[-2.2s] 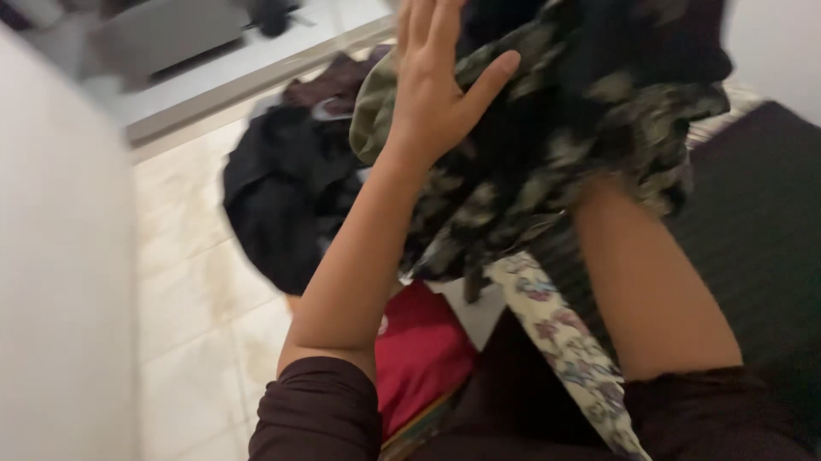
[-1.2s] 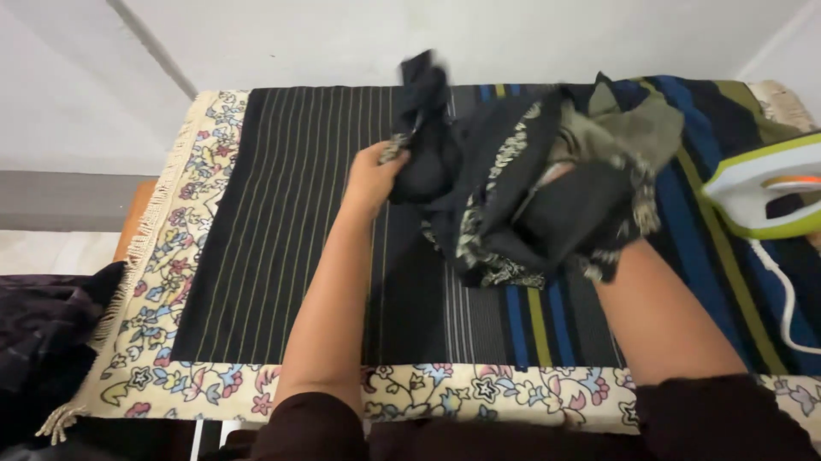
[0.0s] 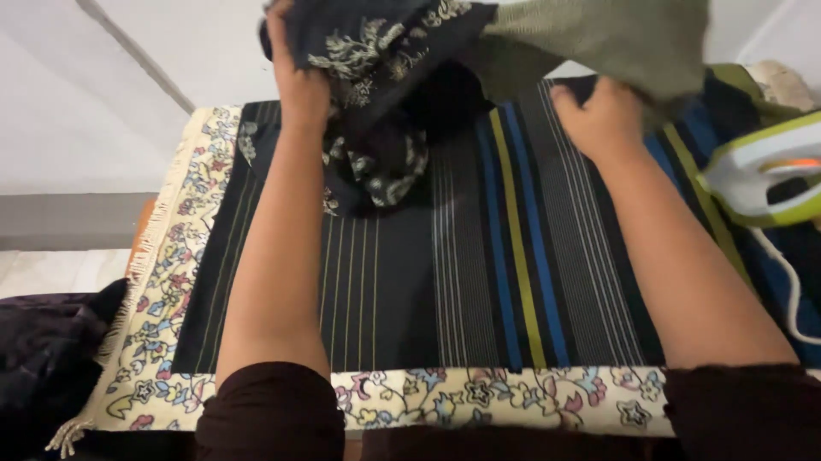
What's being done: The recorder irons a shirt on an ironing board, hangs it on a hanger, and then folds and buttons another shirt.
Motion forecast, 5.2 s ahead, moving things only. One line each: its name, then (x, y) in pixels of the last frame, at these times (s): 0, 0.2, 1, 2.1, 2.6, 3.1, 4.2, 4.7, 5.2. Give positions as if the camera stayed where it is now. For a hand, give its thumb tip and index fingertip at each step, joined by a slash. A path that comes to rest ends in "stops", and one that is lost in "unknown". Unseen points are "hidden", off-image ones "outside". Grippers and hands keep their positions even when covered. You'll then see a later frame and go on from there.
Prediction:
black floral shirt with olive panels: (423, 70) (390, 134) (466, 163) (457, 135) (440, 146) (432, 173) (391, 252) (385, 236) (442, 66)
left hand: (313, 47)/(288, 4) (334, 121)/(324, 77) (337, 190)/(313, 152) (273, 127)/(266, 109) (292, 171)/(299, 158) (194, 138)/(219, 146) (421, 242)/(421, 189) (370, 297)/(376, 287) (297, 78)/(285, 74)
right hand: (554, 95)/(597, 68) (524, 227)/(517, 209) unknown

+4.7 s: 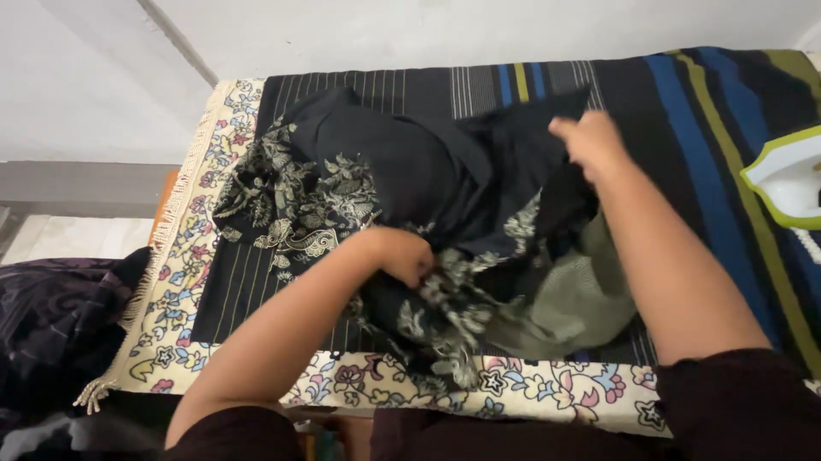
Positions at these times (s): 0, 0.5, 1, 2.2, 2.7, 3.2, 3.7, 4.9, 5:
black floral shirt with olive panels: (430, 224) (508, 53) (613, 111) (509, 62) (532, 145) (534, 186) (545, 185) (554, 174) (554, 174)
left hand: (410, 282)/(416, 274) (364, 58)/(352, 54) (603, 112)/(618, 48) unknown

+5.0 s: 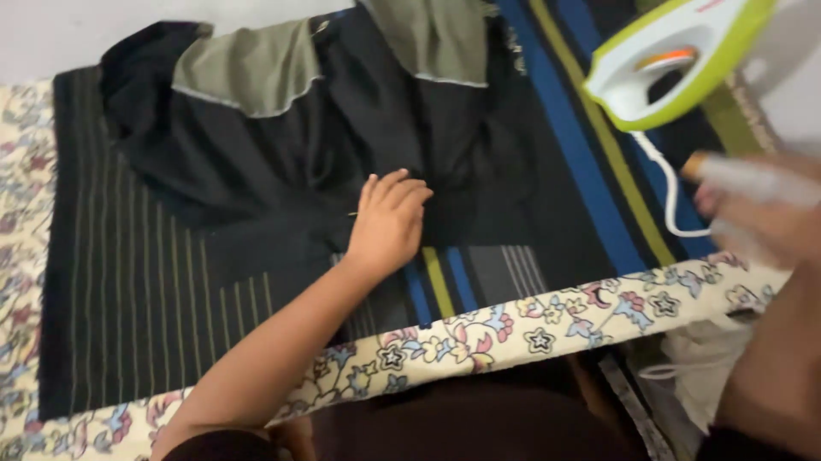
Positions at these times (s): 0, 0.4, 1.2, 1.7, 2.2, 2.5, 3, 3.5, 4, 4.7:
black floral shirt with olive panels: (333, 147) (333, 147) (325, 180) (373, 128) (373, 128) (373, 128) (373, 128) (335, 208) (336, 224) (358, 217)
green and white iron: (670, 61) (670, 61) (670, 61) (670, 61) (670, 61) (750, 62) (472, 279) (424, 321) (396, 345) (449, 345)
clear spray bottle: (763, 199) (527, 244) (456, 227) (711, 170) (739, 130) outside outside hidden hidden hidden
left hand: (418, 212)/(427, 191) (257, 225)/(261, 207) (212, 307)/(184, 259) (523, 231)/(544, 198) (539, 224)/(558, 184) (485, 242)/(493, 217) (312, 316)/(315, 291) (217, 312)/(197, 318) (204, 333)/(187, 337) (195, 335)/(181, 334)
right hand: (712, 201)/(697, 180) (515, 264)/(513, 250) (465, 242)/(458, 228) (680, 210)/(675, 181) (713, 124)/(753, 63) (705, 121)/(765, 73) (470, 269)/(499, 233) (427, 307)/(472, 272) (409, 334)/(454, 293) (475, 335)/(518, 290)

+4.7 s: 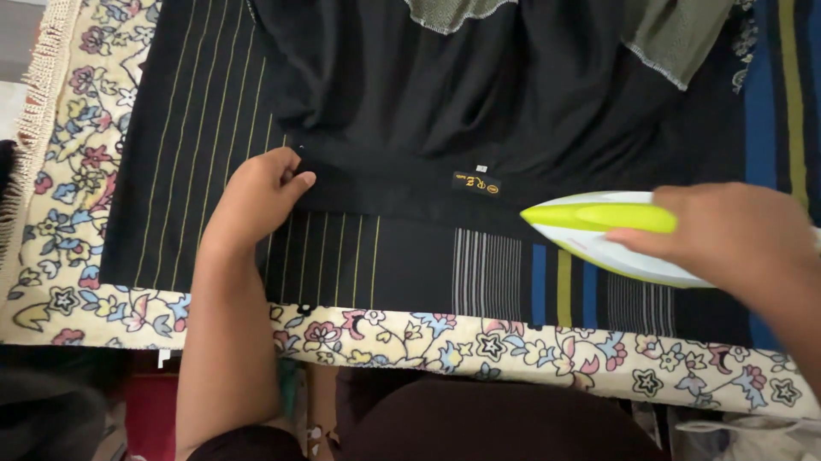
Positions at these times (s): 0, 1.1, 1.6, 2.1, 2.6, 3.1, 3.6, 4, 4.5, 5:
black floral shirt with olive panels: (488, 102) (477, 77) (478, 67) (480, 97) stops
green and white iron: (635, 233) (350, 157) (354, 130) (327, 183) (394, 227) (593, 154) (615, 173) (672, 203) (736, 135) outside
left hand: (310, 179)/(294, 174) (276, 194)/(259, 173) (283, 195)/(264, 178) (201, 148)/(189, 153) (330, 187)/(308, 198) (332, 191)/(324, 188) (308, 172)/(307, 171) (323, 172)/(315, 169) (466, 186)/(470, 131) (471, 178)/(477, 122)
right hand: (611, 243)/(659, 212) (312, 156)/(368, 139) (302, 131)/(358, 112) (278, 188)/(338, 166) (429, 249)/(478, 218) (541, 197)/(581, 167) (552, 213)/(593, 186) (643, 215)/(673, 214) (577, 177)/(622, 159) (703, 170)/(760, 181)

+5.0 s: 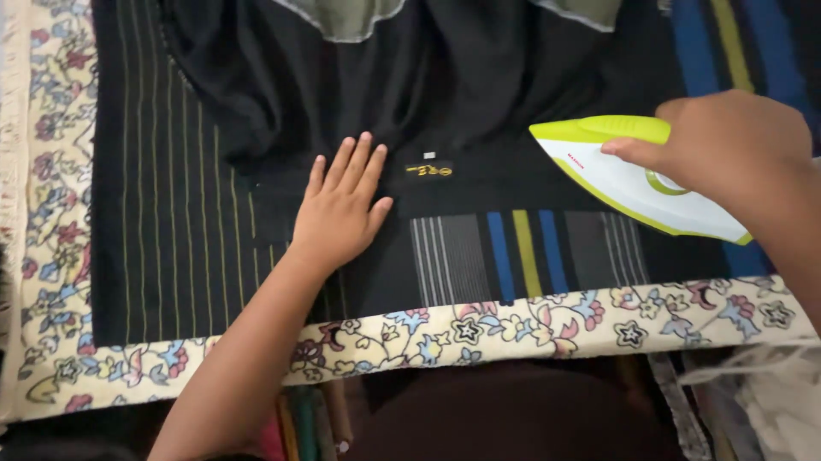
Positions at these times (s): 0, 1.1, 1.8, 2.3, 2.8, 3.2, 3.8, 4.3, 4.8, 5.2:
black floral shirt with olive panels: (417, 102) (417, 102) (373, 44) (293, 108) (288, 57) (172, 118) (293, 68) (322, 50) (310, 57) (301, 49)
green and white iron: (641, 173) outside outside stops
left hand: (388, 203)/(379, 146) (532, 163)/(531, 110) (309, 196)/(307, 151) (94, 158)/(95, 150) (175, 82)/(211, 78) (4, 202)/outside (344, 119)/(306, 90) outside/(284, 6) (397, 54)/(358, 32) (372, 44)/(357, 58)
right hand: (615, 153)/(680, 152) (701, 22)/outside (545, 147)/(544, 121) (360, 211)/(348, 179) (329, 219)/(326, 121) (305, 200)/(229, 106) (401, 125)/(392, 107) (498, 74)/(491, 45) outside (416, 125)/(376, 49)

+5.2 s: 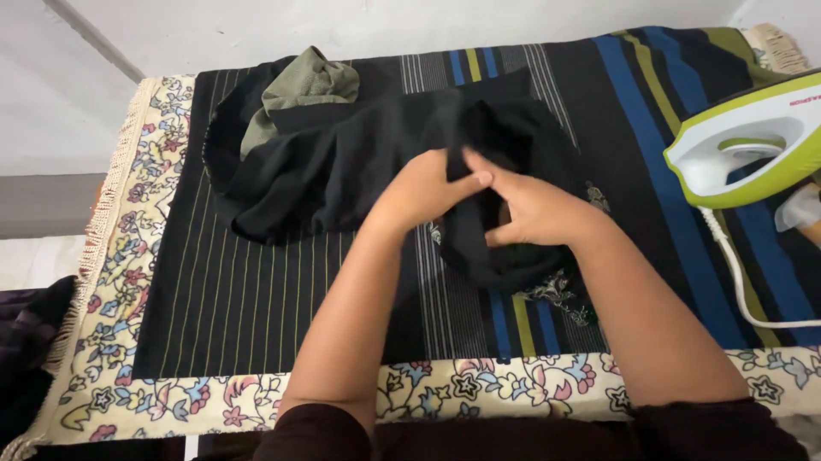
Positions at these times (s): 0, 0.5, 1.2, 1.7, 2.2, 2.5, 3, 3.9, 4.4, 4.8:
black floral shirt with olive panels: (398, 160) (427, 159) (412, 164) (415, 164) (416, 168) (425, 166) (463, 142) (416, 157) (397, 159) (397, 157)
left hand: (477, 170)/(461, 177) (402, 96)/(420, 95) (481, 165)/(474, 162) (420, 107)/(426, 97) (466, 136)/(464, 101) (490, 177)/(458, 106) (422, 116)/(386, 94) (382, 118)/(414, 116) (449, 129)/(487, 135) (462, 126)/(435, 135)
right hand: (496, 232)/(473, 172) (531, 191)/(560, 104) (558, 139)/(533, 134) (501, 199)/(489, 188) (483, 193)/(477, 164) (509, 167)/(501, 131) (684, 95)/(704, 82) (592, 111)/(600, 115) (515, 160)/(527, 143) (517, 156)/(510, 139)

